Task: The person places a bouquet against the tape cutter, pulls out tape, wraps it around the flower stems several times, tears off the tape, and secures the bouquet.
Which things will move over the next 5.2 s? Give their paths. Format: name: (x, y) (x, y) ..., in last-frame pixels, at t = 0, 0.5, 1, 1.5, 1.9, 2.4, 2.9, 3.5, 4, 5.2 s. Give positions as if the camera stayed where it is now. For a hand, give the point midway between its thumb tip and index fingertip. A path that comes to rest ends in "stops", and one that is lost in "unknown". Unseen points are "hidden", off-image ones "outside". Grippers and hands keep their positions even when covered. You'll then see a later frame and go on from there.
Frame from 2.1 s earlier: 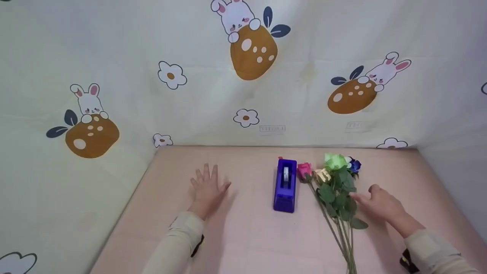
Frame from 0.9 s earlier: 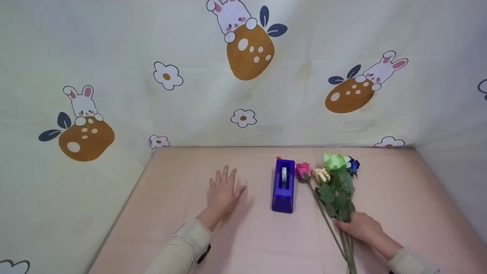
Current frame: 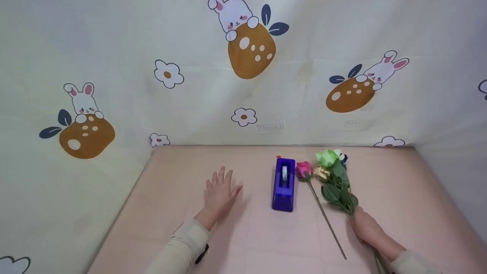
bouquet of artificial roses: (340, 194) (332, 179) (317, 181) (324, 183) (323, 189) (322, 190) (321, 189) (323, 185) (328, 174) (251, 180)
right hand: (352, 218) (335, 201) (322, 201) (329, 208) (324, 217) (327, 222) (326, 232) (332, 223) (333, 208) (265, 225)

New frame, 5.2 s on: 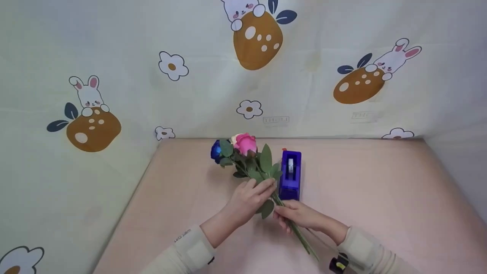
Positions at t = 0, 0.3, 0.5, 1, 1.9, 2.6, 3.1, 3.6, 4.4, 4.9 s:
bouquet of artificial roses: (257, 172) (245, 179) (240, 184) (239, 189) (239, 189) (240, 190) (239, 186) (240, 186) (244, 189) (237, 199)
left hand: (268, 192) (259, 198) (255, 202) (253, 204) (250, 203) (255, 193) (273, 190) (261, 198) (262, 220) (271, 212)
right hand: (272, 217) (266, 221) (264, 223) (265, 224) (270, 224) (301, 186) (296, 184) (284, 230) (291, 222) (294, 222)

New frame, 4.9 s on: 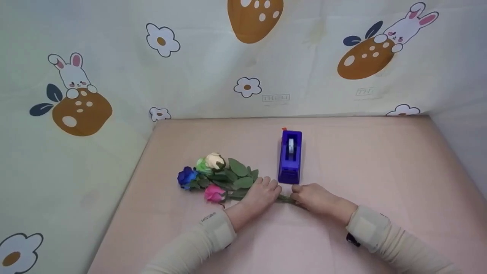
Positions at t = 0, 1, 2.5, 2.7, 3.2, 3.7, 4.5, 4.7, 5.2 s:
left hand: (271, 193) (277, 185) (279, 171) (277, 171) (273, 195) (273, 195) (269, 186) (267, 183) (263, 173)
right hand: (294, 202) (297, 171) (277, 211) (275, 217) (272, 216) unknown

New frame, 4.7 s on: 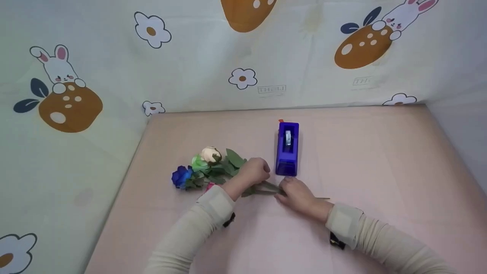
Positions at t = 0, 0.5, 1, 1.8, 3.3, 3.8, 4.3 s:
left hand: (264, 176) (260, 166) (255, 166) (267, 217) (271, 186) (272, 183) (271, 182)

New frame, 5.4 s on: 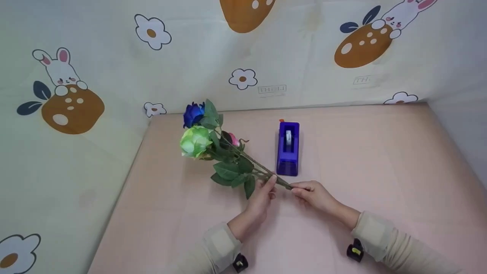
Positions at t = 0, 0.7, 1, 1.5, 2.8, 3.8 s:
bouquet of artificial roses: (231, 155) (232, 146) (230, 149) (224, 166) (231, 163) (232, 179)
left hand: (272, 177) (274, 172) (276, 173) (271, 170) (278, 172) (280, 169)
right hand: (286, 193) (286, 195) (287, 192) (287, 188) (291, 181) (296, 176)

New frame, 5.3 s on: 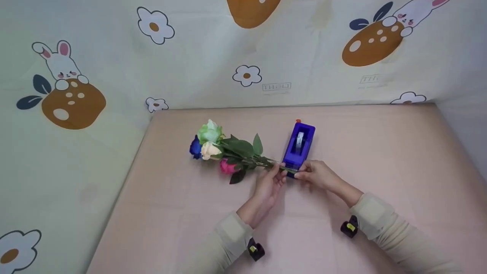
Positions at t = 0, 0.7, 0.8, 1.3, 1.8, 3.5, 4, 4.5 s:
bouquet of artificial roses: (240, 154) (241, 145) (236, 150) (241, 152) (242, 152) (236, 154) (226, 133) (217, 138)
left hand: (277, 166) (278, 175) (279, 175) (288, 192) (287, 158) (302, 179) (277, 164) (273, 166)

